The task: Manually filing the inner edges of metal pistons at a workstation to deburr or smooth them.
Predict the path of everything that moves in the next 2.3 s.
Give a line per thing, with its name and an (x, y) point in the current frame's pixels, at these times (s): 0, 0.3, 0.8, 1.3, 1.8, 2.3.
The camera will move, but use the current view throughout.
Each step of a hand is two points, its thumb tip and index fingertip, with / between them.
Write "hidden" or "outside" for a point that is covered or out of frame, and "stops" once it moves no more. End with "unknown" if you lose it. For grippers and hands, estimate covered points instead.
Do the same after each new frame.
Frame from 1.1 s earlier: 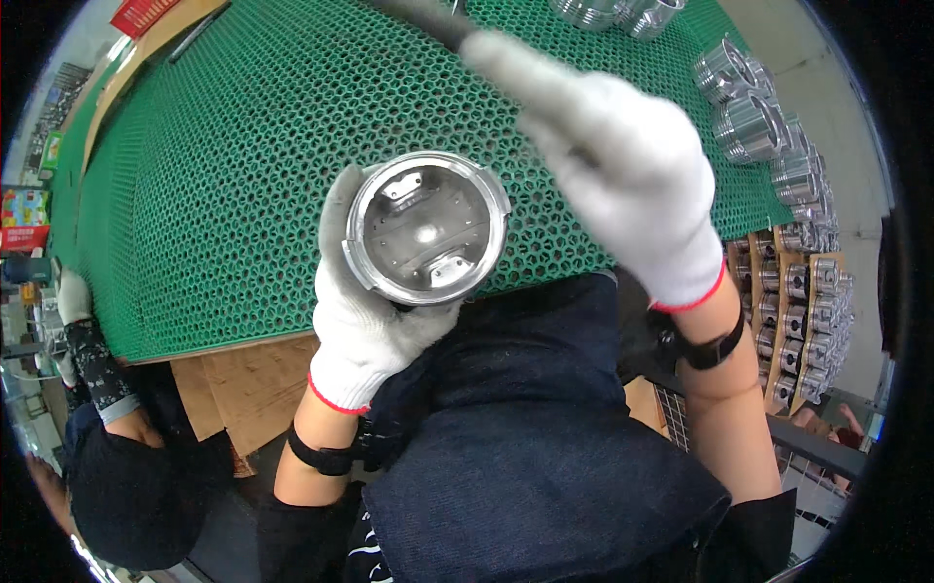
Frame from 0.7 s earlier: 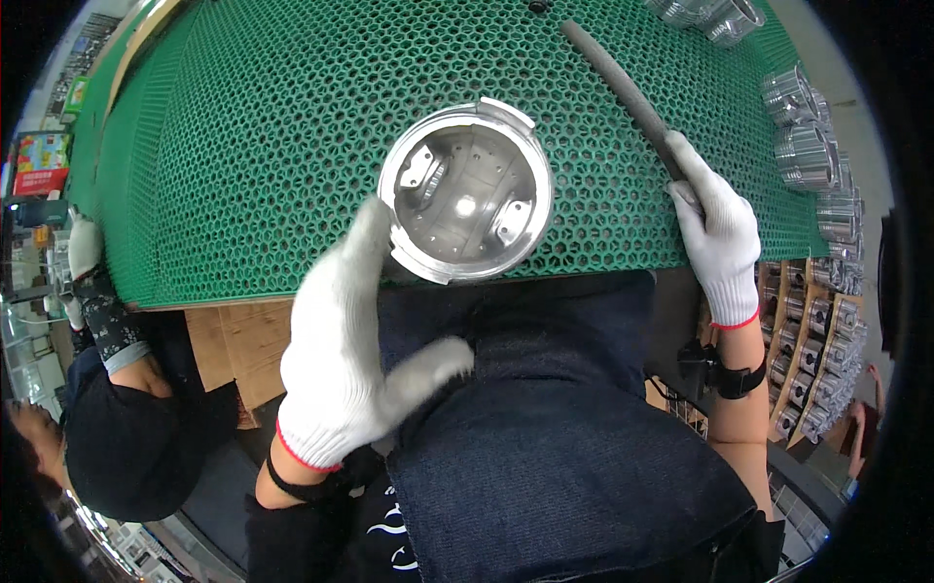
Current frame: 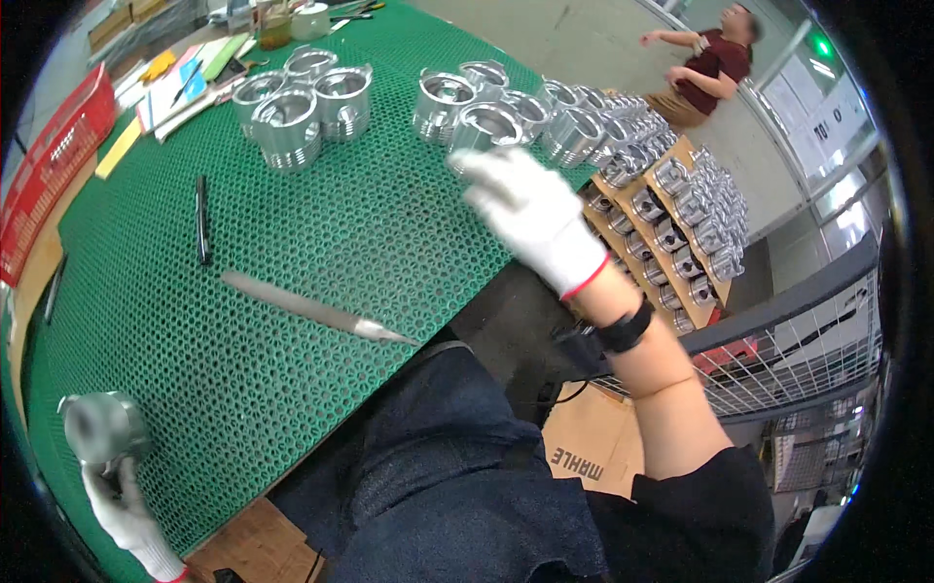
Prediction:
metal hand file: (314, 309) (314, 309) (314, 309) (314, 309) (314, 309) (312, 290)
silver metal piston: (105, 429) (88, 439) (100, 435) (87, 443) stops
silver metal piston: (483, 136) (483, 136) (499, 168) (225, 382) (204, 417) (231, 438)
silver metal piston: (522, 118) (522, 118) (530, 127) (172, 280) (149, 342) (149, 342)
left hand: (115, 467)/(90, 448) (86, 462)/(68, 441) (95, 444)/(97, 431) (163, 508)/(110, 467) (251, 439)/(231, 430) (277, 471)/(261, 451)
right hand: (471, 198)/(459, 165) (521, 109)/(515, 92) (520, 147)/(520, 118) (202, 356)/(169, 352) (344, 375)/(305, 350) (358, 344)/(323, 323)

